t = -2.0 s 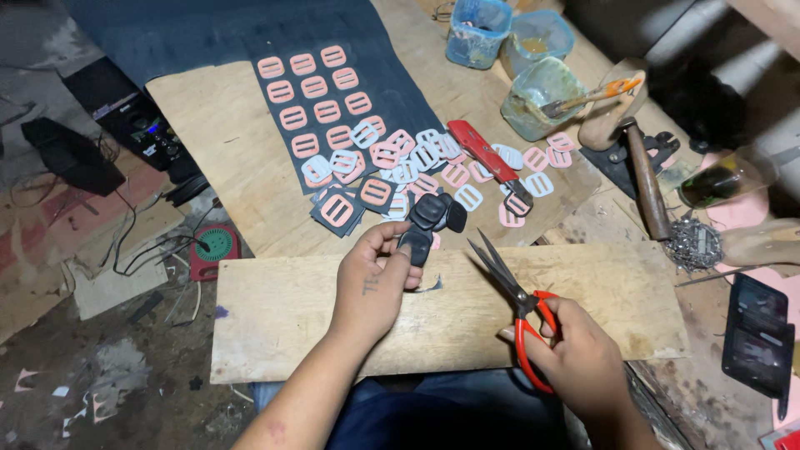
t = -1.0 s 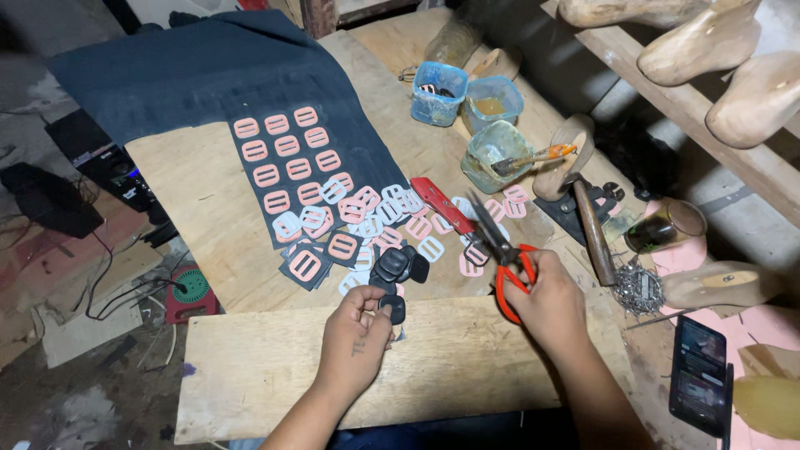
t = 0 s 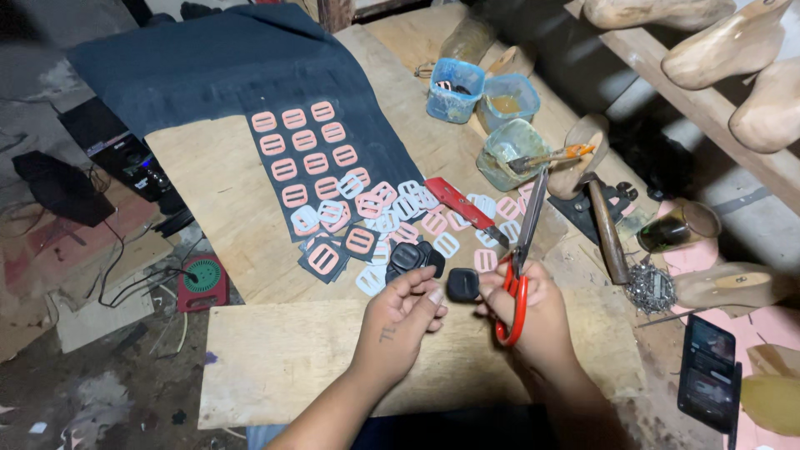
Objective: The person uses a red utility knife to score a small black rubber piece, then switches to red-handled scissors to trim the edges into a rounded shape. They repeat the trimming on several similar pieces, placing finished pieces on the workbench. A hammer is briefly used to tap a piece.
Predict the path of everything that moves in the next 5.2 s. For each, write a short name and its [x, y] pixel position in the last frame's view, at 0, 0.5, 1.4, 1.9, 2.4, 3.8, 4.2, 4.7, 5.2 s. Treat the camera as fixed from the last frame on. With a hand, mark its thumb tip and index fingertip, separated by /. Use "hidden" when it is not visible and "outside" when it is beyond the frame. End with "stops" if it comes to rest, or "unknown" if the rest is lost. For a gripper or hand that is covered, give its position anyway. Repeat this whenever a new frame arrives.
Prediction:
red-handled scissors: [519, 260] [494, 291] [458, 361] [461, 364] stops
small black rubber buckle piece: [462, 285] [440, 317] [401, 286] [407, 294] [407, 297] [408, 297] [407, 297] [404, 286] [407, 298]
left hand: [434, 298]/[434, 276] [435, 324]/[436, 308] [386, 279]/[390, 266] [391, 281]/[403, 278] [392, 283]/[405, 281] [394, 282]/[405, 302] [394, 285]/[404, 304] [395, 292]/[398, 276] [391, 287]/[403, 294]
right hand: [489, 289]/[502, 268] [461, 329]/[470, 304] [478, 376]/[445, 377] [470, 378]/[453, 383] [468, 384]/[462, 389] [467, 393]/[461, 395] [467, 394]/[463, 393] [461, 393]/[453, 396] [475, 386]/[454, 390]

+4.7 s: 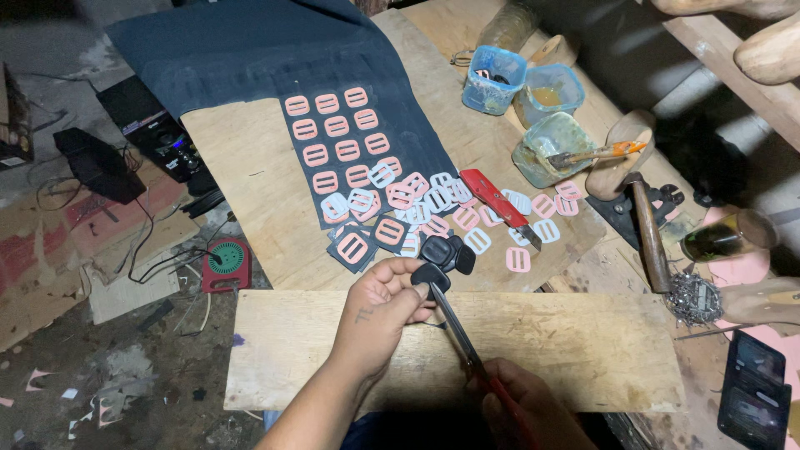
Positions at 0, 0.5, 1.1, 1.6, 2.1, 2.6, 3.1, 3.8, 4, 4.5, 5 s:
red-handled scissors: [478, 368] [481, 367] [477, 371] [480, 369] [479, 372] [475, 369] [565, 272] [570, 236] stops
small black rubber buckle piece: [430, 280] [433, 293] [429, 292] [432, 283] [430, 295] [428, 301] [432, 298] [461, 293] [470, 290] [465, 288] [469, 278]
left hand: [421, 286]/[425, 269] [417, 280]/[429, 288] [417, 281]/[421, 291] [418, 285]/[423, 275] [412, 277]/[426, 288] [414, 282]/[425, 299] [424, 298]/[426, 293] [456, 295]/[459, 280] [462, 302]/[468, 288] [459, 297]/[460, 272] [460, 285]/[460, 262]
right hand: [483, 393]/[473, 395] [499, 387]/[475, 389] [482, 398]/[485, 395] [488, 389]/[469, 393] [491, 392]/[472, 394] [482, 399]/[489, 401] [570, 306]/[595, 291] [575, 256]/[586, 246] [497, 285]/[488, 281] [476, 297]/[476, 283] [477, 287]/[480, 270]

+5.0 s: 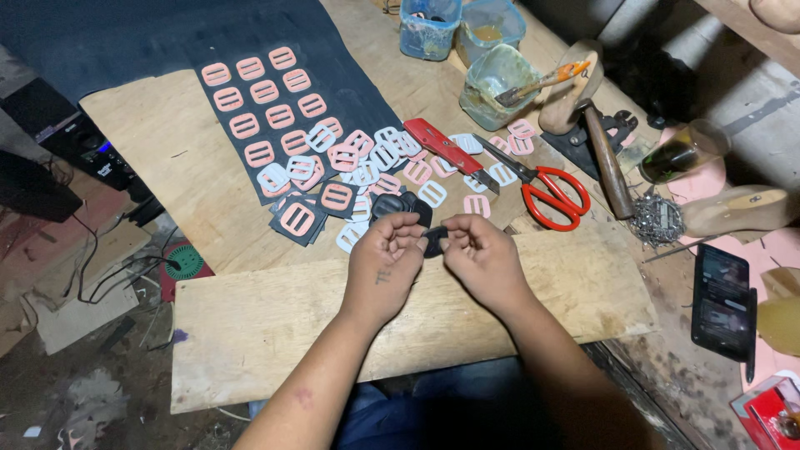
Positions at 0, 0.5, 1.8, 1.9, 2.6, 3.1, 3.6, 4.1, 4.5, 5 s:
small black rubber buckle piece: [434, 236] [429, 234] [435, 247] [434, 244] [432, 239] [432, 242] [440, 268] stops
wooden-handled hammer: [605, 157] [605, 157] [605, 157] [605, 157] [605, 157] [605, 157] [603, 151] [601, 151] [599, 179] [513, 291]
left hand: [425, 245]/[422, 221] [429, 244]/[427, 216] [426, 247]/[432, 239] [427, 246]/[430, 233] [433, 250]/[427, 226] [431, 252]/[424, 237] [438, 286]/[434, 272] [441, 282]/[445, 271] [440, 281]/[435, 249] [443, 281]/[433, 246]
right hand: [443, 245]/[445, 227] [450, 237]/[444, 227] [445, 247]/[445, 233] [444, 250]/[446, 233] [448, 252]/[436, 234] [448, 252]/[445, 244] [593, 158]/[630, 135] [581, 165]/[610, 148] [587, 210]/[601, 193] [510, 317]/[520, 282]

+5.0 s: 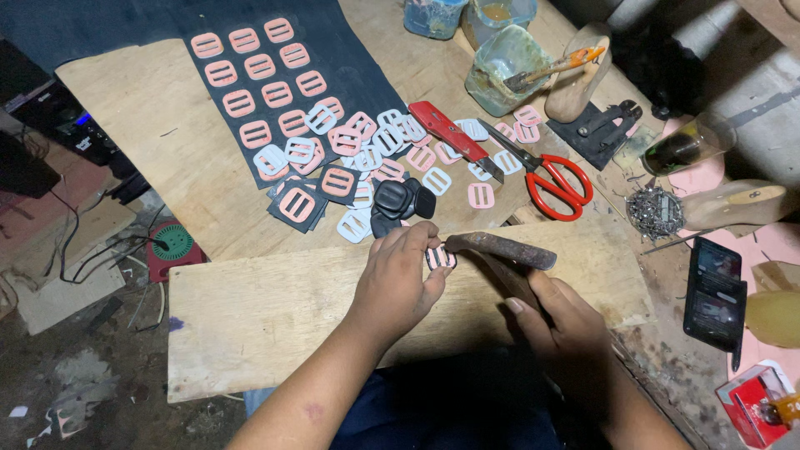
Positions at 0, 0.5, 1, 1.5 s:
small black rubber buckle piece: [440, 256] [439, 257] [426, 229] [440, 238]
wooden-handled hammer: [515, 283] [498, 283] [531, 268] [531, 306]
left hand: [443, 270]/[435, 235] [438, 275]/[433, 234] [416, 236]/[418, 216] [431, 248]/[431, 238]
right hand: [509, 307]/[520, 273] [501, 310]/[508, 273] [542, 293]/[537, 257] [506, 321]/[508, 304]

